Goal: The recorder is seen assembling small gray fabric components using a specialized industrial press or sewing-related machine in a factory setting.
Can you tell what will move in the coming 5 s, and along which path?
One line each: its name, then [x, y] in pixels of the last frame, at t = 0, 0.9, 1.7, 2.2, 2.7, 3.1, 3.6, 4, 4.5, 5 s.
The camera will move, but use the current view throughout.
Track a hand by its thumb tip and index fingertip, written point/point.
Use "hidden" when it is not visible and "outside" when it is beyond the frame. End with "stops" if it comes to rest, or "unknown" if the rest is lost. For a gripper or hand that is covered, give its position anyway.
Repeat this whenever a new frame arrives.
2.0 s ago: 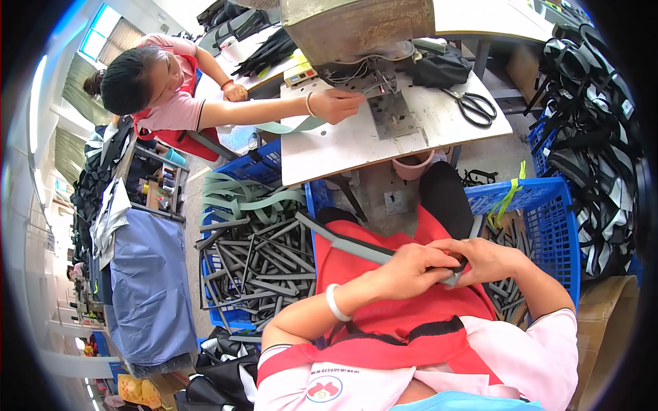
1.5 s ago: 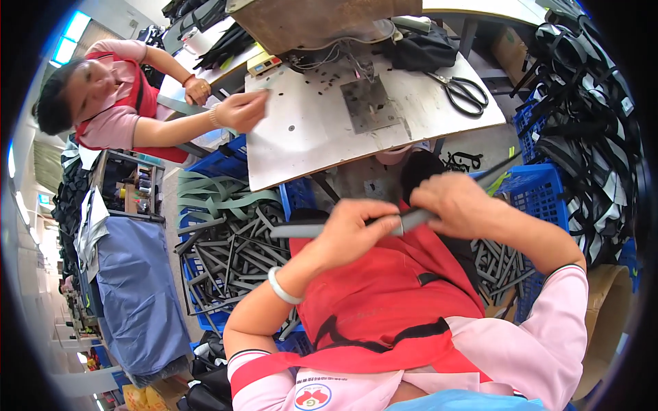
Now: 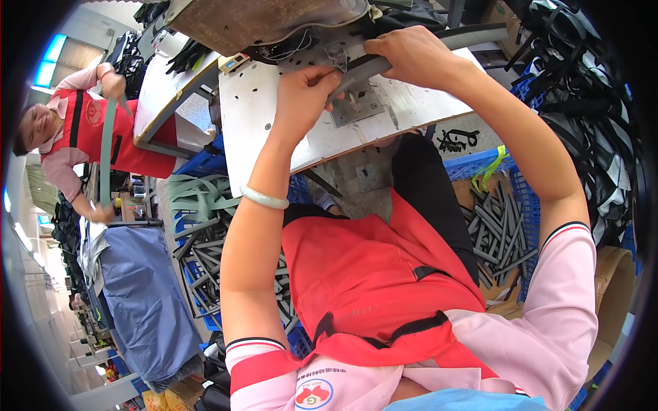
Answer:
gray fabric strips with black edging: [365, 69] [395, 141] [370, 82] [363, 68] [396, 142] [393, 114] [389, 82] [386, 72] [381, 60] [421, 37]
left hand: [340, 75]/[342, 78] [341, 166]/[347, 172] [320, 97]/[320, 100] [307, 87]/[311, 91] [372, 135]/[373, 142] [339, 137]/[341, 140] [335, 100]/[337, 103] [331, 90]/[333, 93] [328, 76]/[332, 79] [293, 87]/[301, 90]
right hand: [384, 68]/[371, 50] [433, 142]/[435, 100] [409, 84]/[398, 50] [404, 66]/[398, 36] [354, 208]/[343, 199] [437, 118]/[429, 74] [427, 86]/[421, 41] [423, 77]/[416, 34] [414, 66]/[408, 31] [447, 60]/[443, 35]

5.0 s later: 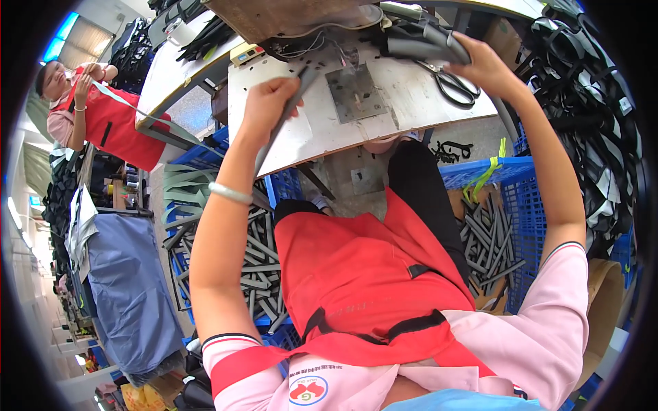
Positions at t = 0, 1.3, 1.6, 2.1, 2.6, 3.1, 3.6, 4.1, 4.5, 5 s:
gray fabric strips with black edging: [424, 45] [404, 98] [401, 78] [399, 67] [502, 223] hidden hidden hidden hidden hidden
gray fabric strips with black edging: hidden hidden hidden hidden [343, 190] [414, 178] [388, 162] [381, 83] [374, 71] [379, 151]
left hand: [302, 81]/[308, 85] [347, 114]/[345, 114] [344, 91]/[340, 94] [344, 76]/[343, 81] [369, 153]/[366, 148] [360, 203]/[357, 209] [365, 163]/[363, 163] [354, 87]/[351, 90] [348, 73]/[347, 76] [377, 122]/[372, 121]
right hand: [446, 68]/[444, 45] [442, 107]/[441, 69] [436, 90]/[436, 54] [432, 78]/[433, 40] [479, 190]/[470, 144] [458, 182]/[457, 185] [405, 164]/[409, 149] [404, 86]/[399, 64] [396, 73]/[386, 49] [357, 191]/[350, 185]

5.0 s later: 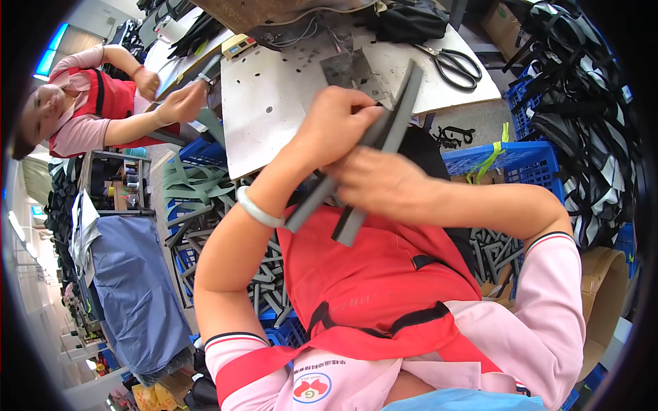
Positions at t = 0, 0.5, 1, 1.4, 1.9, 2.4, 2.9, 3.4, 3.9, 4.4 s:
gray fabric strips with black edging: [380, 139] [388, 119] [395, 67] [389, 58] [381, 92] [399, 131] [410, 94] [401, 61] [393, 51] [420, 60]
left hand: [377, 109]/[372, 109] [341, 137]/[343, 152] [351, 78]/[350, 83] [346, 69]/[346, 73] [343, 89]/[341, 91] [341, 153]/[344, 164] [355, 113]/[354, 118] [344, 79]/[339, 79] [340, 65]/[336, 65] [330, 79]/[328, 81]
right hand: [358, 180]/[351, 175] [423, 122]/[419, 89] [435, 74]/[432, 35] [427, 64]/[425, 28] [424, 107]/[413, 83] [435, 128]/[434, 106] [460, 95]/[456, 60] [446, 69]/[443, 35] [442, 60]/[438, 26] [444, 96]/[439, 69]

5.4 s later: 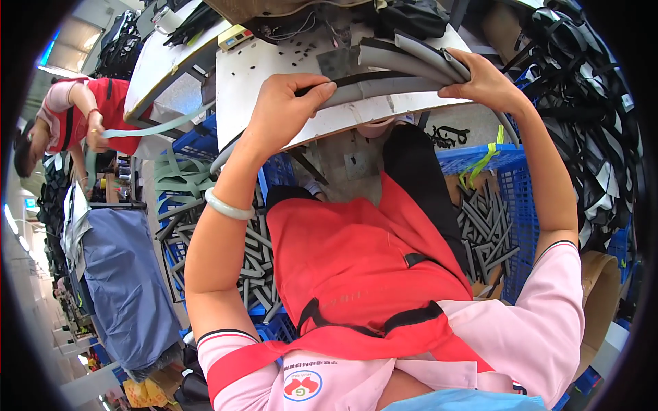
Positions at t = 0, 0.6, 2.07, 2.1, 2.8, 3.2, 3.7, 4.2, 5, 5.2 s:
gray fabric strips with black edging: [396, 77] [396, 53] hidden hidden hidden hidden hidden hidden hidden hidden
gray fabric strips with black edging: hidden hidden [392, 210] [395, 210] [375, 103] [372, 69] [370, 60] [368, 52] [360, 128] [373, 103]
left hand: [333, 89]/[329, 91] [327, 64]/[326, 68] [369, 222]/[371, 225] [371, 219]/[375, 221] [354, 111]/[350, 107] [350, 70]/[348, 73] [347, 61]/[346, 64] [339, 54]/[340, 57] [332, 129]/[330, 146] [324, 111]/[323, 119]
right hand: [443, 99]/[440, 55] [432, 75]/[438, 34] [447, 192]/[440, 200] [443, 213]/[441, 218] [407, 104]/[407, 88] [396, 71]/[392, 52] [394, 65]/[387, 44] [391, 56]/[383, 34] [389, 135]/[383, 110] [426, 104]/[424, 74]

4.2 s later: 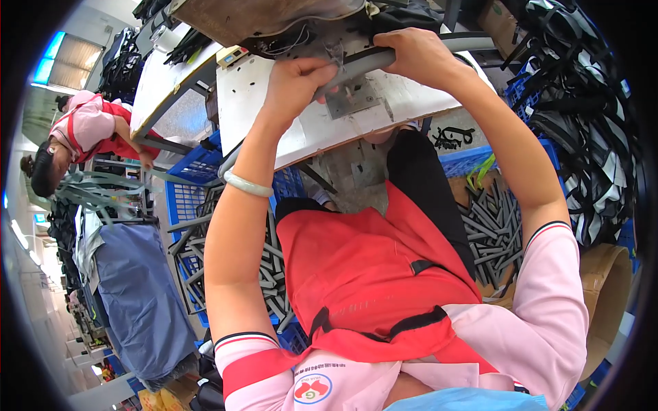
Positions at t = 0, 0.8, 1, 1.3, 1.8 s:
gray fabric strips with black edging: [363, 63] [360, 142] [370, 116] [375, 75] [372, 67]
left hand: [334, 68]/[335, 70] [331, 145]/[332, 161] [322, 128]/[322, 136] [330, 87]/[328, 89] [329, 76]/[328, 79]
right hand: [386, 64]/[376, 42] [390, 146]/[381, 122] [424, 112]/[420, 81] [427, 79]/[422, 43] [423, 69]/[421, 38]

